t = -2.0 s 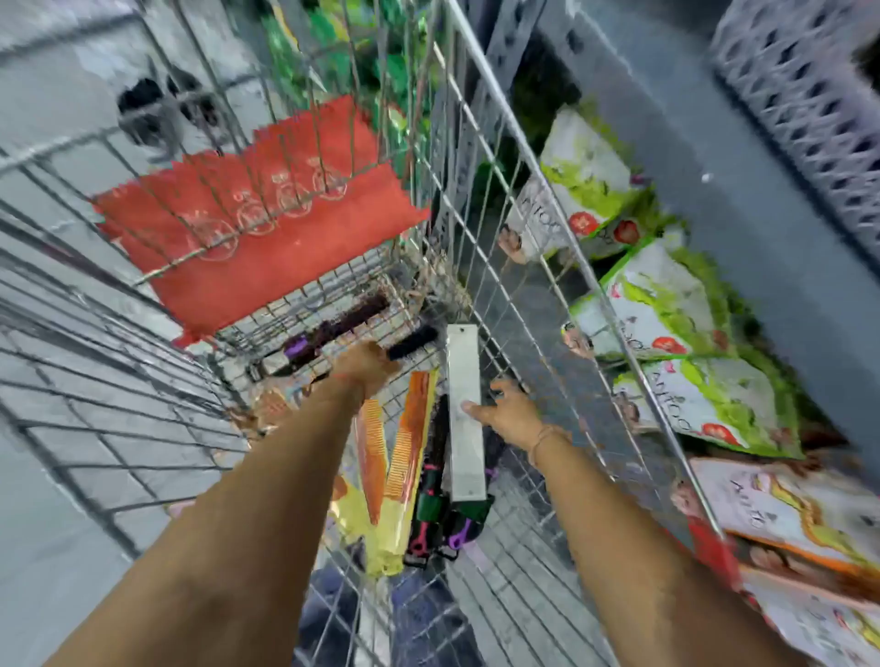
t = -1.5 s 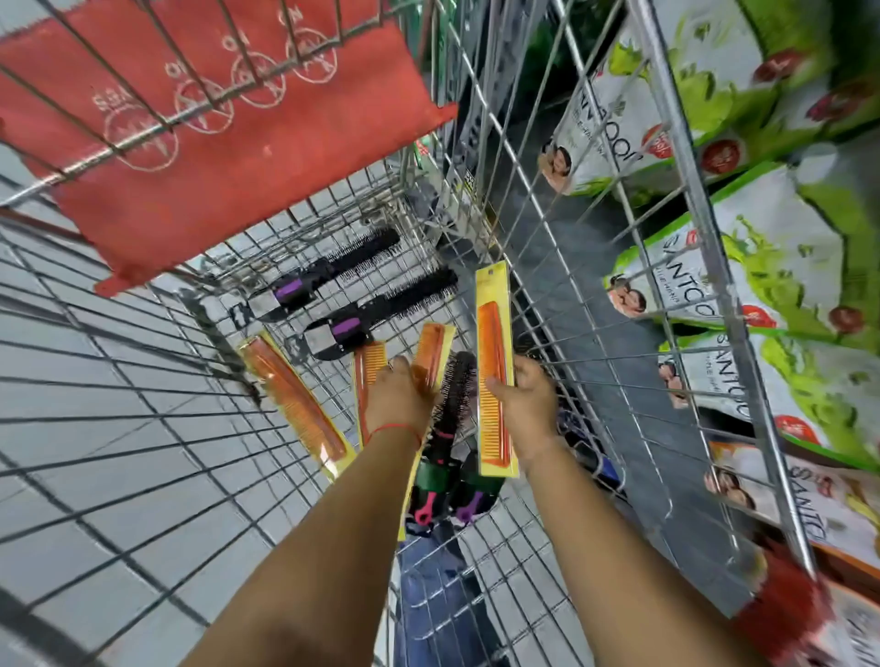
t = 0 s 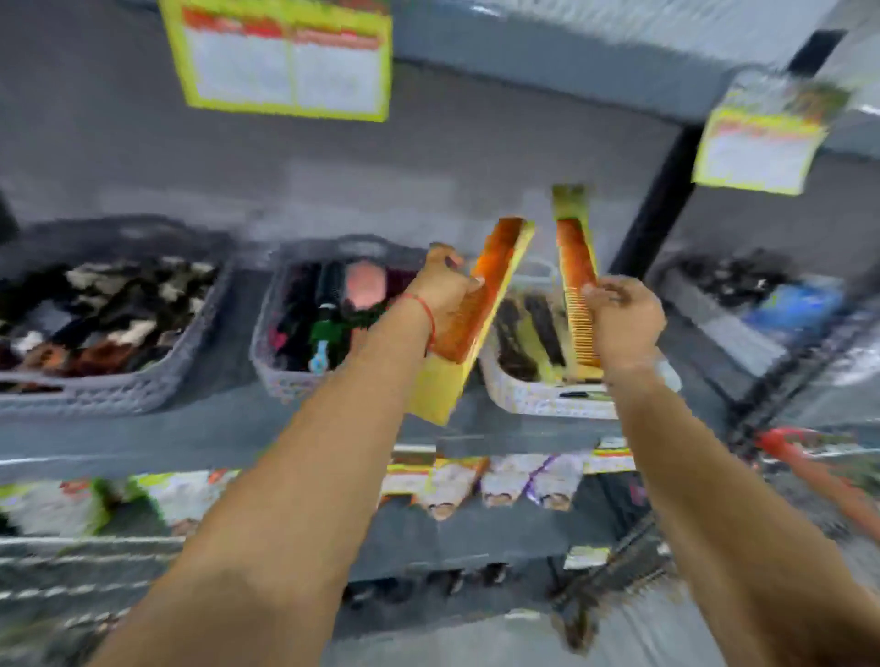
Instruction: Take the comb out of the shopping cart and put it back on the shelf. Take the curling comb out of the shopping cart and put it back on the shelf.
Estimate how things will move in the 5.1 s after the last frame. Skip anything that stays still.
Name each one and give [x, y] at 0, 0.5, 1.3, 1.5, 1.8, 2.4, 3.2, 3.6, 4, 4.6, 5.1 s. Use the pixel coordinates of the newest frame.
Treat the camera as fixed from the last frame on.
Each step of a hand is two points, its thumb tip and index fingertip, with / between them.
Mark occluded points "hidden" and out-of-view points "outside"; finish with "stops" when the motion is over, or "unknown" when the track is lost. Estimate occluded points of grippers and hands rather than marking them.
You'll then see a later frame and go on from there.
orange comb on yellow card: [579, 286] [601, 331] [598, 340] stops
orange comb on yellow card: [474, 316] [525, 338] stops
black and pink round brush: outside outside outside outside outside outside outside [61, 491] [315, 263] [346, 308] hidden
black and purple round brush: outside outside outside outside outside outside outside [162, 432] [407, 249] [420, 306] hidden
left hand: [479, 279]/[467, 267] [530, 335]/[520, 321] [269, 355]/[287, 372] [18, 601]/[46, 626] outside outside outside [33, 605]/[96, 543] [303, 269]/[320, 275] [348, 329]/[312, 318] outside
right hand: [581, 286]/[582, 285] [607, 342]/[606, 325] [335, 293]/[342, 284] [98, 503]/[112, 483] outside/[120, 648] outside outside [161, 493]/[194, 452] [417, 257]/[426, 260] [437, 328]/[436, 327] outside/[37, 297]

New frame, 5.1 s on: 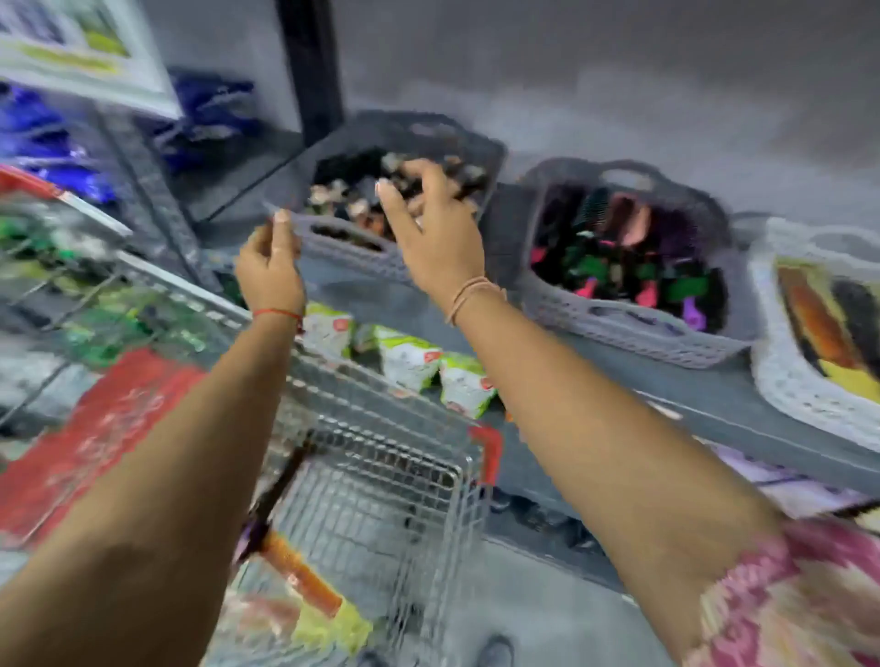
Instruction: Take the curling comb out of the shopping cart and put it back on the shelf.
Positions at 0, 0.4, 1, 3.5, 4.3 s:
black and purple round brush: [218, 510] [218, 510] [218, 505] [560, 194] [625, 238]
black and purple round brush: [272, 502] [272, 502] [269, 493] [773, 211] [688, 253]
left hand: [282, 219]/[306, 243] [221, 512]/[219, 532] [195, 532]/[180, 528] [521, 255]/[542, 245] [611, 276]/[582, 278]
right hand: [380, 182]/[406, 168] [309, 465]/[328, 443] [241, 531]/[253, 520] [649, 251]/[693, 251] [670, 284]/[699, 281]

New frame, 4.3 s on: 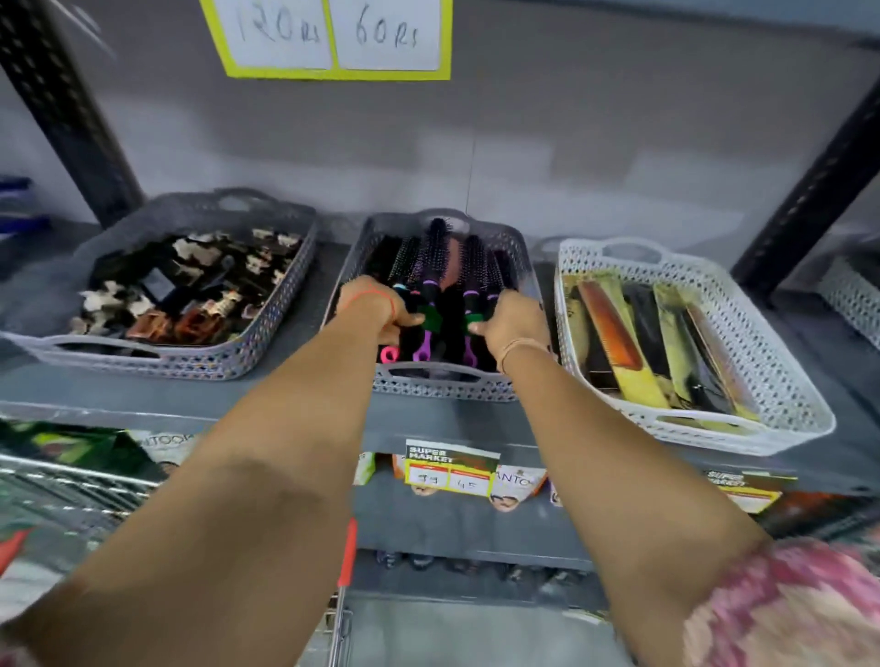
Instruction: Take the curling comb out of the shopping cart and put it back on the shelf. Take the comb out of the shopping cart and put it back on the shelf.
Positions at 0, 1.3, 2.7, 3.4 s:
orange comb on yellow card: hidden outside [510, 301] [714, 329]
orange comb in yellow packet: hidden outside [458, 335] [628, 335]
black and purple round brush: [473, 296] hidden hidden [488, 305]
left hand: [422, 326]/[395, 334] outside [446, 330]/[448, 337] [626, 336]/[599, 324]
right hand: [471, 324]/[498, 315] outside [503, 335]/[513, 320] [696, 358]/[688, 354]

